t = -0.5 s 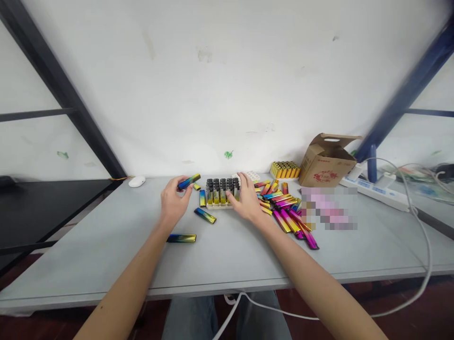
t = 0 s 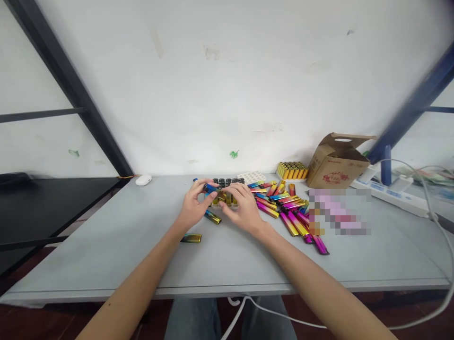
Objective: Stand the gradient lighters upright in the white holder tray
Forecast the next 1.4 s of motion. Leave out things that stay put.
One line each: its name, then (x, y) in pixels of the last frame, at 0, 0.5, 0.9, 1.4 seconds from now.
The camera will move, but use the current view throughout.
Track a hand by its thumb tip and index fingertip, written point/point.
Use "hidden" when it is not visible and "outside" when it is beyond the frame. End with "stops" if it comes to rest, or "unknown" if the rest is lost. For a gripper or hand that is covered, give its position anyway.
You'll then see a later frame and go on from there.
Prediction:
blue-to-gold gradient lighter: (215, 191) (194, 186) (197, 191) (201, 193)
left hand: (215, 192)/(217, 187) (195, 178)/(202, 182) (193, 178)/(197, 192) (201, 185)/(203, 194)
right hand: (221, 203)/(221, 192) (228, 199)/(223, 199) (241, 187)/(239, 181) (239, 187)/(239, 178)

